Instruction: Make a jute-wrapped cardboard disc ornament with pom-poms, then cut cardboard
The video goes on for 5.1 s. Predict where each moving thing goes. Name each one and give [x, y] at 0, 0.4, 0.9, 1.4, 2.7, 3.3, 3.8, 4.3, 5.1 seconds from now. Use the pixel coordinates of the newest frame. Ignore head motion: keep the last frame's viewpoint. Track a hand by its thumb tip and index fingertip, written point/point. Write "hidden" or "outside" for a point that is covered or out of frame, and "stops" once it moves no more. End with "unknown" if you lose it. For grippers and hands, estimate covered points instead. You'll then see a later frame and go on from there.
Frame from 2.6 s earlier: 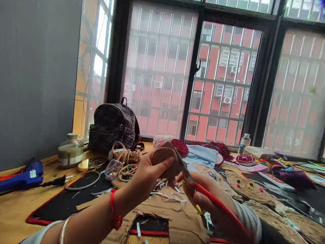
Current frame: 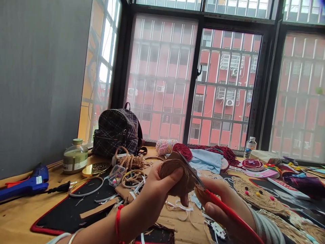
jute-covered cardboard disc: [175, 175] [175, 175] [175, 174] [182, 181] [170, 157] [172, 162] [170, 161] [170, 162] [170, 164]
red and yellow scissors: [202, 188] [201, 190] [200, 189] [214, 168] [201, 183] [201, 185] [200, 188] [200, 188] [203, 190]
left hand: [186, 170]/[186, 177] [186, 169]/[187, 178] [184, 167]/[186, 175] [195, 197]/[190, 194] [182, 165]/[175, 153] [185, 169]/[179, 156] [181, 166]/[175, 154] [184, 168]/[177, 157] [184, 169]/[178, 161]
right hand: [202, 207]/[188, 200] [198, 206]/[187, 202] [197, 205]/[189, 203] [209, 178]/[197, 172] [202, 205]/[187, 185] unknown

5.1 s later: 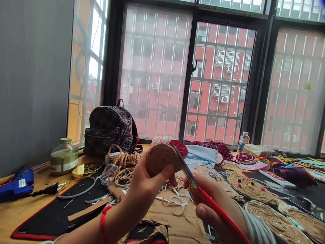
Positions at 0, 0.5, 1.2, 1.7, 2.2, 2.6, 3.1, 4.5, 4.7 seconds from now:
jute-covered cardboard disc: [162, 161] [161, 160] [162, 160] [164, 161] [160, 158] [161, 162] [181, 175] [186, 180] [184, 182]
red and yellow scissors: [196, 186] [194, 187] [192, 186] [193, 186] [195, 176] [188, 185] [197, 198] stops
left hand: [176, 166]/[171, 157] [172, 165]/[169, 157] [174, 165]/[169, 151] [178, 167]/[167, 151] [171, 161]/[165, 151] [172, 161]/[162, 151] [183, 169]/[182, 170] [183, 171]/[177, 178] [186, 172]/[183, 174]
right hand: [193, 210]/[183, 195] [191, 208]/[182, 196] [195, 210]/[176, 188] [192, 215]/[180, 193] [196, 197]/[182, 182] [194, 192]/[186, 175] [185, 172]/[183, 171] [189, 170]/[186, 178] [187, 173]/[185, 181]

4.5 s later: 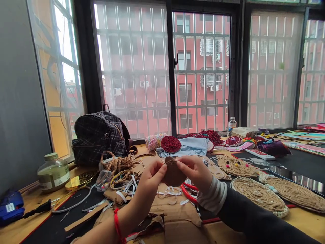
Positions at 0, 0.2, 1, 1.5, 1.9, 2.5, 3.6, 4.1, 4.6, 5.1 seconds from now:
jute-covered cardboard disc: [174, 172] [172, 174] [165, 172] [165, 174] [171, 168] [168, 165] [154, 163] [153, 157] [151, 156] [148, 156]
red and yellow scissors: [186, 188] [186, 188] [186, 188] [186, 188] [186, 188] [186, 188] [183, 176] [192, 156] [190, 158] [186, 160]
left hand: [169, 164]/[166, 172] [172, 165]/[172, 167] [166, 162]/[166, 162] [168, 166]/[166, 167] [171, 167]/[171, 163] [170, 166]/[167, 164] [163, 163]/[160, 163] [160, 161]/[155, 155] [159, 160]/[152, 156] [156, 159]/[154, 156]
right hand: [177, 163]/[175, 170] [174, 166]/[174, 174] [171, 171]/[168, 168] [172, 170]/[172, 173] [174, 161]/[177, 168] [173, 165]/[175, 167] [188, 182]/[186, 179] [189, 153]/[189, 158] unknown

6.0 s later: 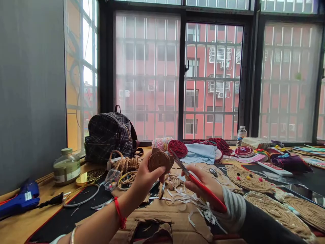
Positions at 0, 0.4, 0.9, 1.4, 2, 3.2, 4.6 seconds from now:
jute-covered cardboard disc: [160, 163] [161, 163] [161, 163] [168, 168] [166, 164] [164, 169] [158, 158]
left hand: [166, 167]/[163, 160] [168, 169]/[164, 161] [167, 168]/[164, 160] [176, 180]/[175, 177] [174, 170]/[173, 166] [167, 164]/[166, 160] [161, 155]/[157, 154]
right hand: [183, 183]/[180, 178] [182, 183]/[181, 180] [184, 176]/[187, 178] [184, 182]/[182, 172] [186, 175]/[184, 174] [187, 184]/[182, 180] [191, 185]/[187, 175]

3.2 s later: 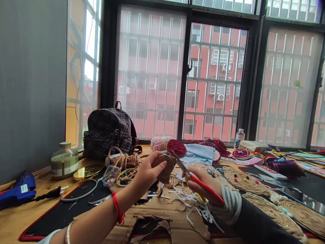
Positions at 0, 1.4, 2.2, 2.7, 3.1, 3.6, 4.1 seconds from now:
jute-covered cardboard disc: [165, 167] [160, 156] [176, 169] [175, 171] [177, 176] [178, 176] [182, 229]
red and yellow scissors: [189, 176] [186, 179] [193, 184] stops
left hand: [168, 162]/[167, 159] [162, 153]/[158, 152] [182, 172]/[176, 167] [180, 173]/[175, 169] [178, 166]/[179, 170] [177, 165]/[178, 172] [165, 183]/[168, 185]
right hand: [187, 183]/[181, 179] [190, 184]/[185, 175] [187, 163]/[184, 173] [186, 169]/[183, 171] [183, 170]/[183, 178] [184, 171]/[189, 180] [183, 202]/[186, 203]

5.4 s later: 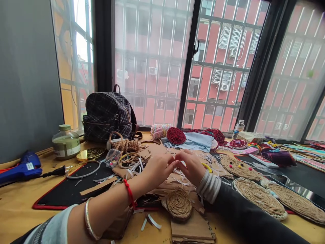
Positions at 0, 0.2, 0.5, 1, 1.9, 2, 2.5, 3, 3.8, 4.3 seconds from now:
jute-covered cardboard disc: [179, 205] [179, 205] [179, 205] [179, 205] [178, 203] [177, 196] [178, 177] [178, 180] stops
left hand: [179, 161]/[174, 168] [177, 177]/[166, 181] [165, 205]/[157, 197] [168, 202]/[158, 196] [173, 187]/[158, 194] [173, 197]/[158, 196] [173, 173]/[172, 173] [171, 174]/[175, 173] [178, 174]/[179, 174] [178, 170]/[178, 174]
right hand: [177, 160]/[176, 162] [178, 159]/[175, 159] [180, 161]/[175, 161] [178, 189]/[177, 189] [177, 208]/[179, 191] [176, 203]/[178, 185] [193, 149]/[192, 142] [181, 165]/[181, 167] [180, 166]/[180, 169] [180, 168]/[182, 169]

